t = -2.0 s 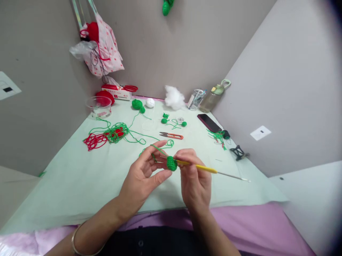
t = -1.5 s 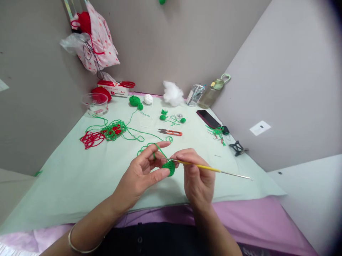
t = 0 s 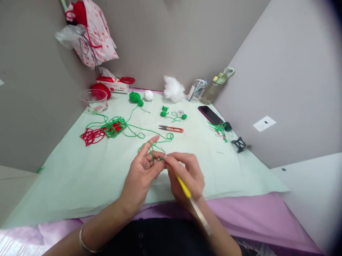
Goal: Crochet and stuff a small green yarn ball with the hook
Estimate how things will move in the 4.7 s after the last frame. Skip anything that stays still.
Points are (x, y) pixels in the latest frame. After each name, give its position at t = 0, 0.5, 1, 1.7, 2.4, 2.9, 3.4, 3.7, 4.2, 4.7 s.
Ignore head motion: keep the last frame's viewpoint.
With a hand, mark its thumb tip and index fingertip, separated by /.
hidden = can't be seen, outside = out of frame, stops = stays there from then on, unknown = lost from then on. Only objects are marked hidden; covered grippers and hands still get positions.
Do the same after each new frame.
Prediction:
yellow-handled crochet hook: (185, 189) (202, 160) (212, 163) (206, 164) (200, 163) (201, 152) (207, 170) (195, 198) (200, 162) (209, 162)
green crochet piece in progress: (162, 161) (167, 164) (165, 162) (168, 166) (167, 164) (167, 164) (161, 163) (162, 164) (165, 163) (160, 161)
left hand: (168, 158)/(159, 137) (170, 159)/(161, 136) (168, 158)/(167, 157) (171, 163)/(163, 151) (168, 160)/(164, 139) (166, 161)/(165, 142) (164, 163)/(164, 145) (167, 165)/(163, 144) (167, 160)/(166, 142) (165, 156)/(169, 146)
right hand: (170, 166)/(165, 158) (183, 157)/(175, 155) (193, 157)/(182, 159) (187, 161)/(177, 165) (181, 159)/(172, 156) (191, 152)/(183, 155) (183, 165)/(173, 165) (171, 172)/(163, 167) (181, 158)/(173, 156) (187, 159)/(179, 156)

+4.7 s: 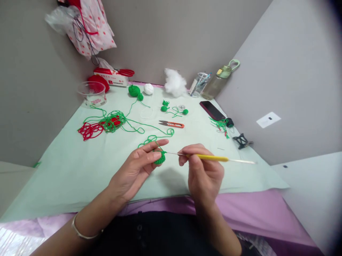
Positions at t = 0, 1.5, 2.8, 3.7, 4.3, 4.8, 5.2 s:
yellow-handled crochet hook: (212, 158) (191, 193) (199, 148) (202, 150) (215, 168) (204, 150) (181, 197)
green crochet piece in progress: (160, 157) (167, 168) (164, 170) (166, 163) (160, 157) (164, 162) (163, 161)
left hand: (166, 152)/(169, 141) (169, 159)/(170, 142) (169, 169)/(176, 150) (167, 161)/(169, 144) (165, 156)/(167, 141) (166, 157)/(167, 141) (168, 159)/(164, 137)
right hand: (188, 154)/(181, 151) (175, 167)/(166, 162) (191, 149)/(184, 155) (192, 151)/(183, 155) (188, 162)/(179, 157) (190, 151)/(181, 153) (168, 169)/(160, 166)

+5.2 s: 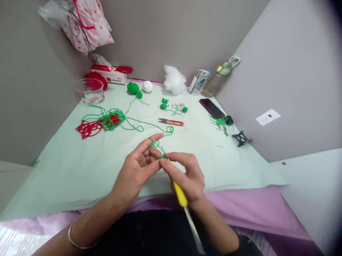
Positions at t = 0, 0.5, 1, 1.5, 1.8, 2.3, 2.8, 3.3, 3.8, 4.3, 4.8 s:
yellow-handled crochet hook: (181, 195) (203, 162) (199, 156) (203, 148) (208, 169) (212, 160) (204, 152) (203, 152) (202, 185) (203, 162) (202, 157)
left hand: (167, 157)/(163, 135) (170, 157)/(168, 138) (166, 156)/(170, 143) (167, 160)/(168, 142) (165, 160)/(167, 142) (163, 155)/(167, 138) (166, 160)/(172, 141) (166, 159)/(170, 144) (167, 160)/(167, 142) (170, 159)/(170, 140) (168, 157)/(170, 141)
right hand: (168, 167)/(159, 164) (174, 158)/(168, 153) (181, 153)/(173, 153) (189, 149)/(180, 152) (180, 162)/(171, 160) (192, 157)/(182, 156) (191, 152)/(181, 154) (187, 152)/(178, 152) (173, 169)/(166, 164) (180, 157)/(172, 155) (184, 155)/(176, 155)

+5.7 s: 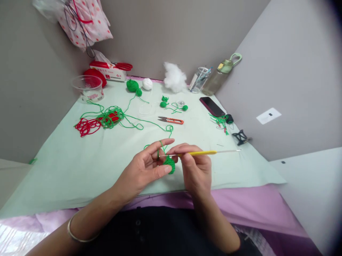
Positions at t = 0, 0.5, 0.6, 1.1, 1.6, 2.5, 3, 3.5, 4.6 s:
yellow-handled crochet hook: (201, 153) (201, 147) (201, 147) (182, 197) (204, 160) (204, 154) (197, 150) (204, 151) (202, 149)
green crochet piece in progress: (169, 165) (167, 162) (166, 162) (165, 158) (164, 158) (165, 159) (159, 167) (164, 163) (169, 161)
left hand: (174, 165)/(174, 140) (168, 159)/(169, 137) (168, 159)/(168, 137) (168, 156)/(167, 137) (170, 156)/(169, 138) (169, 155)/(167, 134) (163, 165)/(172, 153) (169, 161)/(171, 142) (171, 161)/(170, 137)
right hand: (183, 154)/(174, 153) (188, 148)/(182, 151) (188, 149)/(182, 152) (169, 166)/(160, 163) (176, 157)/(170, 153) (184, 154)/(178, 151) (187, 150)/(182, 153) (191, 151)/(186, 152) (188, 149)/(183, 149)

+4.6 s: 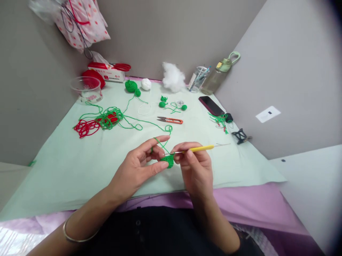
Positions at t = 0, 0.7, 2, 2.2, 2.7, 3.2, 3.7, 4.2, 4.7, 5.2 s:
yellow-handled crochet hook: (200, 149) (204, 147) (197, 148) (196, 148) (195, 147) (201, 149) (208, 156) (183, 202) (201, 156) (199, 146)
left hand: (169, 161)/(169, 137) (166, 161)/(167, 140) (171, 164)/(169, 138) (170, 165)/(169, 138) (172, 166)/(168, 137) (169, 159)/(165, 135) (167, 159)/(164, 136) (170, 163)/(165, 137) (169, 158)/(172, 141) (168, 162)/(175, 144)
right hand: (186, 149)/(181, 149) (189, 150)/(181, 151) (182, 150)/(177, 150) (181, 151)/(176, 150) (182, 149)/(177, 150) (186, 150)/(182, 151) (186, 156)/(180, 155) (169, 173)/(161, 168) (183, 154)/(177, 156) (190, 147)/(184, 152)

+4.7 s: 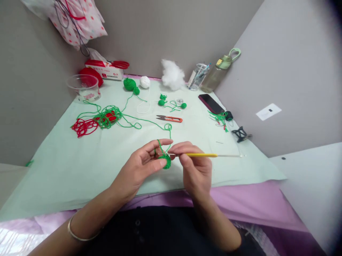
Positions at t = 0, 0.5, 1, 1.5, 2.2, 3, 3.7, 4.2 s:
yellow-handled crochet hook: (201, 155) (199, 145) (200, 147) (203, 145) (208, 151) (199, 158) (204, 152) (215, 162)
right hand: (183, 153)/(176, 155) (190, 146)/(183, 151) (186, 147)/(182, 148) (190, 147)/(183, 150) (189, 151)/(180, 151) (178, 153)/(173, 152) (185, 154)/(177, 155) (189, 160)/(181, 160)

